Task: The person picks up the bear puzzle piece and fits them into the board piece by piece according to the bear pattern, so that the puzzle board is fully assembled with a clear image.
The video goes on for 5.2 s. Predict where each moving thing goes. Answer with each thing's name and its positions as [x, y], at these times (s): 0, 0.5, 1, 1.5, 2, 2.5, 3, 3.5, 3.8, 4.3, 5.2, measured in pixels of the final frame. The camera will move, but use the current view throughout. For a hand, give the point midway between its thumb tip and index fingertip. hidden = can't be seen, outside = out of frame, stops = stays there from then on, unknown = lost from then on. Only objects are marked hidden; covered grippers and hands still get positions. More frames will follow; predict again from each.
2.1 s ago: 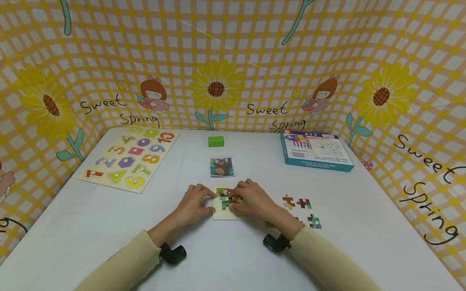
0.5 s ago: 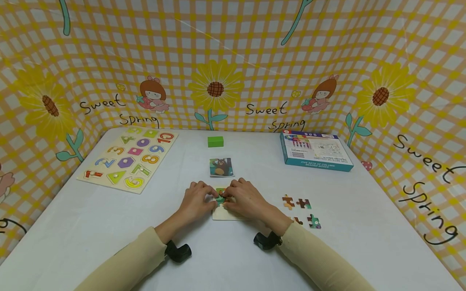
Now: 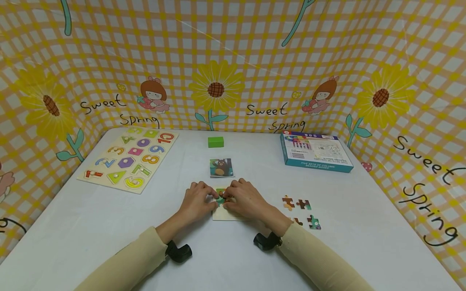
brown and orange center puzzle piece: [288, 203] [288, 203] [288, 203] [288, 203] [288, 203] [289, 202] [289, 203] [289, 202] [285, 201] [267, 200] [240, 200]
right hand: [237, 202] [237, 202] [247, 199] [278, 197] [300, 201] [304, 201] [304, 201] [303, 202] [300, 201] [283, 200] [256, 201]

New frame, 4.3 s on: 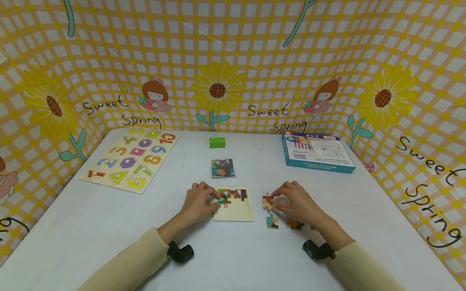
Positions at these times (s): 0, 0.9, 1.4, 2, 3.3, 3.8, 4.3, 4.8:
brown and orange center puzzle piece: [268, 200] [242, 200] [233, 201] stops
left hand: [232, 202] [232, 202] [232, 202] [232, 201] [241, 202] stops
right hand: [284, 201] [257, 201] [250, 201] stops

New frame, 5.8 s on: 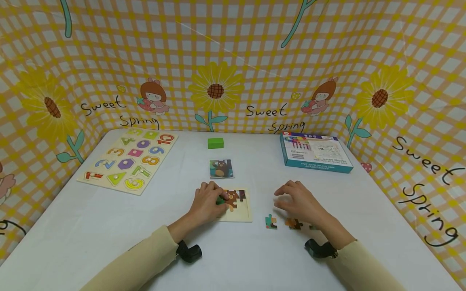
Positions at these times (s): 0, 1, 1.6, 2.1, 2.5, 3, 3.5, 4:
dark brown and green puzzle piece: [303, 205] [304, 206] [303, 205] [303, 205] [289, 204] [264, 203] [248, 202] [242, 202]
right hand: [287, 199] [318, 205] [318, 206] [317, 205] [304, 204] [280, 203] [266, 203] [259, 202]

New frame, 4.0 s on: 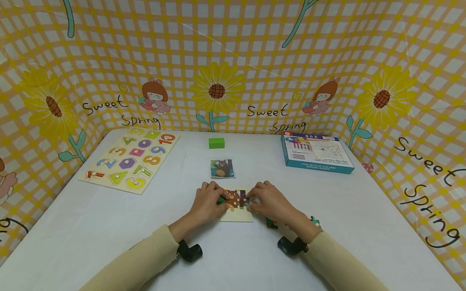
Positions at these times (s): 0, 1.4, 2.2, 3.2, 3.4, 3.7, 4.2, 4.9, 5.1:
left hand: [241, 202] [249, 201] [251, 202] [235, 203] [230, 207] [229, 210] stops
right hand: [260, 203] [257, 203] [258, 202] [258, 203] [258, 203] [258, 203] [260, 202] [282, 215] [285, 218]

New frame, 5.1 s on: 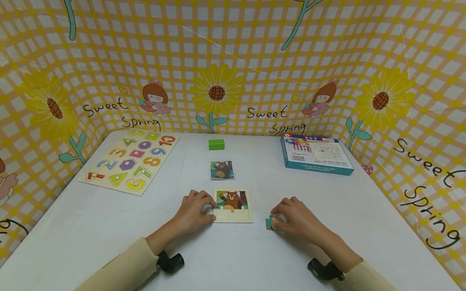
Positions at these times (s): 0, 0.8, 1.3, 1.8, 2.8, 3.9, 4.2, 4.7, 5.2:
teal and orange corner puzzle piece: [270, 223] [271, 223] [270, 223] [252, 217] [223, 212] stops
right hand: [284, 219] [287, 224] [286, 223] [269, 217] [240, 213] stops

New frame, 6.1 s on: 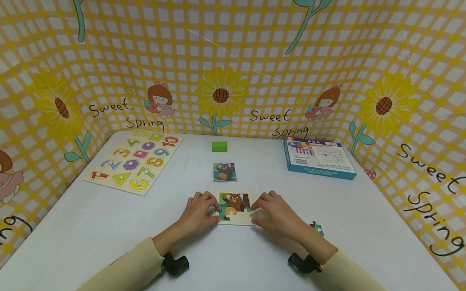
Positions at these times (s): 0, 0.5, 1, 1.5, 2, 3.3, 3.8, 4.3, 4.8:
orange and dark brown edge puzzle piece: [298, 227] [297, 228] [295, 228] [295, 228] [295, 228] [247, 216] [234, 213] stops
right hand: [264, 215] [292, 219] [308, 228] [310, 228] [310, 228] [264, 216] [254, 214] stops

